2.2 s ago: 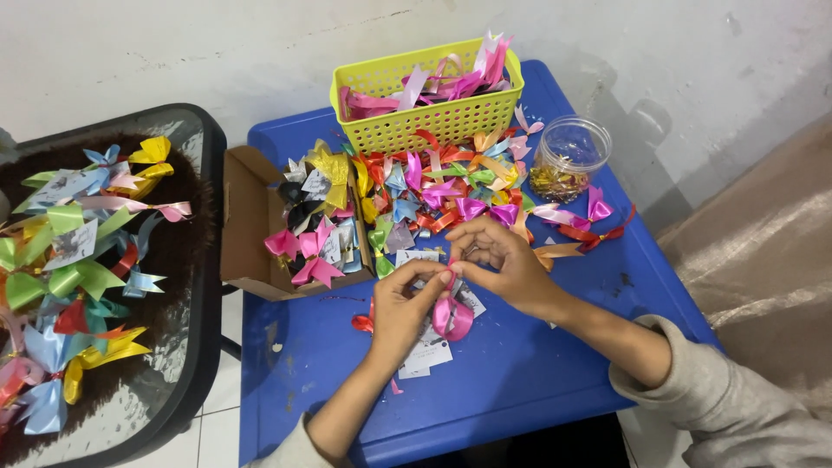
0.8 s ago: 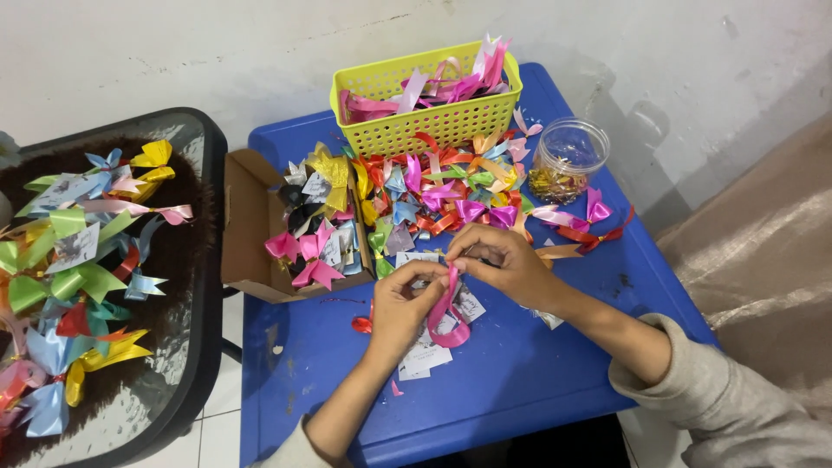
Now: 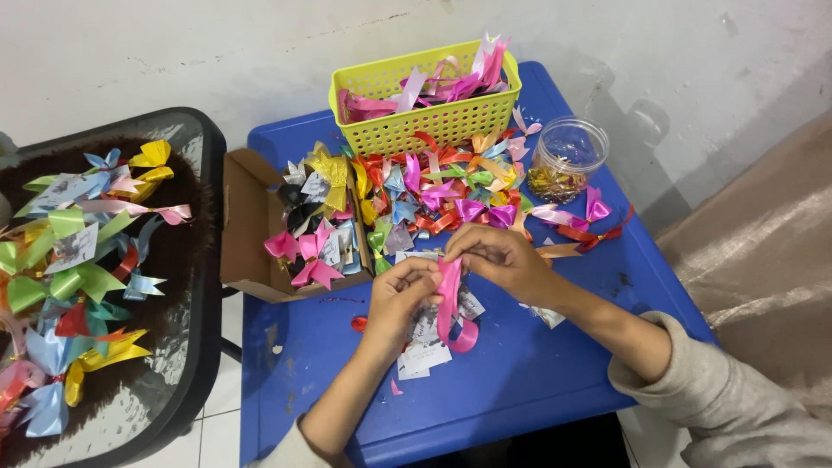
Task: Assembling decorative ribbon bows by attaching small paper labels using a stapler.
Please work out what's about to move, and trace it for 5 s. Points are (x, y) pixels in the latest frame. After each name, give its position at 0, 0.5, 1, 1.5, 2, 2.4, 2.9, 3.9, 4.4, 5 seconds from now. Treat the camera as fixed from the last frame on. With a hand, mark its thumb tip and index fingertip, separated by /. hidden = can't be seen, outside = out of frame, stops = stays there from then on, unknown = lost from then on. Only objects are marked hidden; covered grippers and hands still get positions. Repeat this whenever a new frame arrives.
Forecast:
pink satin ribbon strip: (451, 304) (440, 312) (436, 323) (439, 306) (446, 312) (447, 310) (445, 310) (444, 297) (443, 295) (438, 285)
right hand: (462, 258)/(449, 258) (459, 269)/(449, 263) (455, 276)/(449, 273) (455, 270)/(450, 270) (455, 272)/(455, 265) (454, 271)/(456, 264) (454, 269)/(449, 259) (454, 270)/(444, 243) (452, 272)/(443, 242) (458, 262)/(455, 243)

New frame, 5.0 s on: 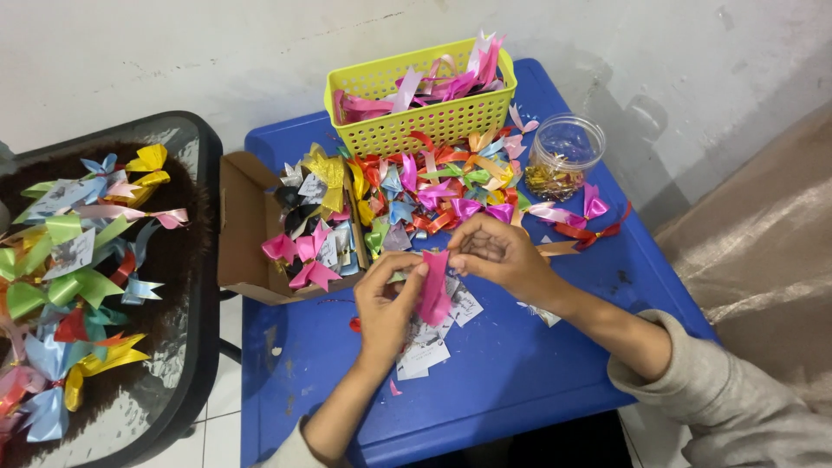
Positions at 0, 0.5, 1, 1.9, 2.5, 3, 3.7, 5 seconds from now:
pink satin ribbon strip: (434, 286) (437, 288) (442, 288) (440, 288) (437, 305) stops
left hand: (425, 265)/(424, 263) (432, 270)/(433, 267) (434, 273)/(435, 269) (435, 276)/(435, 276) (432, 276)/(430, 275) (430, 279)/(431, 279) (442, 284)/(440, 283) (445, 280)/(444, 276)
right hand: (454, 263)/(451, 244) (449, 272)/(448, 260) (448, 267)/(449, 262) (450, 272)/(448, 249) (455, 279)/(442, 258) (457, 275)/(447, 264) (451, 272)/(445, 269) (448, 267)/(444, 255)

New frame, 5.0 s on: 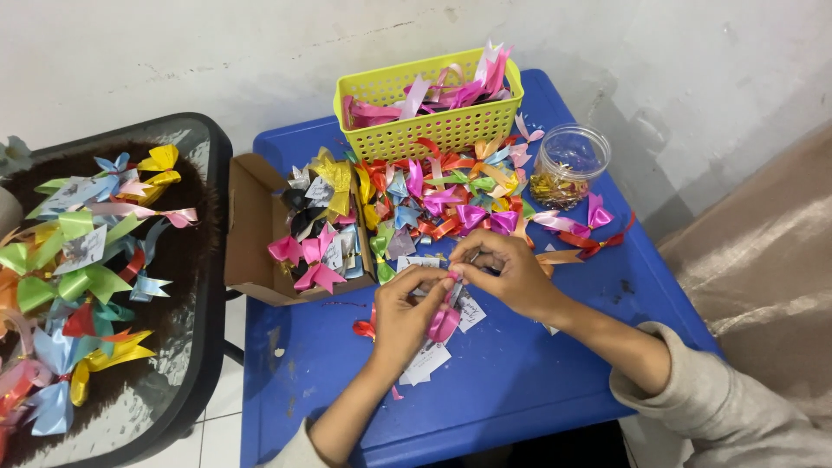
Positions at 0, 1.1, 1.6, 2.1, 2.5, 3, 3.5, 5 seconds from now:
black-handled scissors: hidden hidden hidden hidden (479, 255) (462, 258) (460, 264) (454, 287)
left hand: (452, 282)/(451, 278) (444, 277)/(443, 271) (441, 275)/(438, 269) (435, 272)/(433, 263) (434, 269)/(430, 264) (433, 266)/(428, 261) (431, 266)/(427, 261) (422, 263)/(422, 262)
right hand: (455, 269)/(452, 257) (484, 262)/(478, 253) (506, 252)/(495, 245) (503, 252)/(487, 245) (482, 267)/(469, 239) (470, 266)/(453, 234) (457, 276)/(453, 241) (443, 308)/(436, 279)

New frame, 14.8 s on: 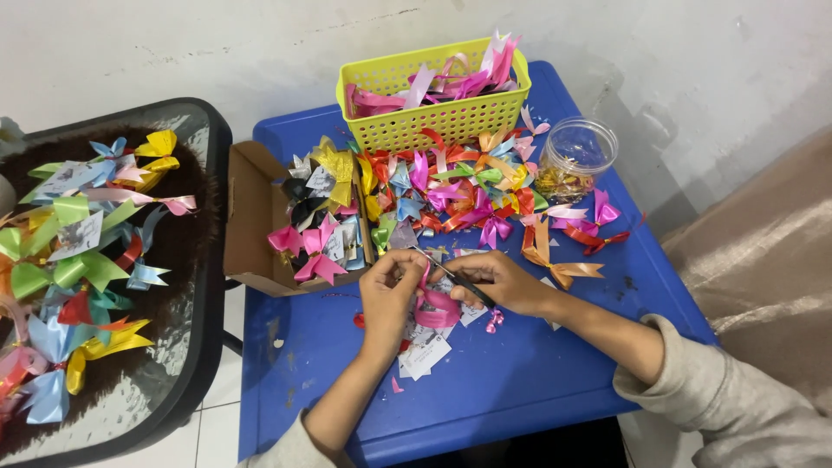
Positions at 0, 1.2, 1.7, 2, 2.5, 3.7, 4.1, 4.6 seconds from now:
pink satin ribbon strip: (434, 302) (433, 313) (443, 304) (441, 302) (432, 293) (438, 284) (439, 266) (442, 272)
black-handled scissors: (459, 279) (458, 259) (455, 261) (454, 268) hidden hidden hidden hidden
left hand: (424, 263)/(425, 262) (422, 258)/(423, 262) (422, 267)/(432, 265) (424, 278)/(437, 259) (421, 264)/(431, 250) (424, 257)/(417, 247) (419, 276)/(415, 250) (443, 275)/(438, 269)
right hand: (452, 296)/(439, 284) (460, 270)/(450, 240) (464, 277)/(452, 249) (460, 285)/(447, 252) (449, 275)/(443, 271) (455, 273)/(435, 272) (449, 277)/(445, 255) (452, 279)/(445, 256)

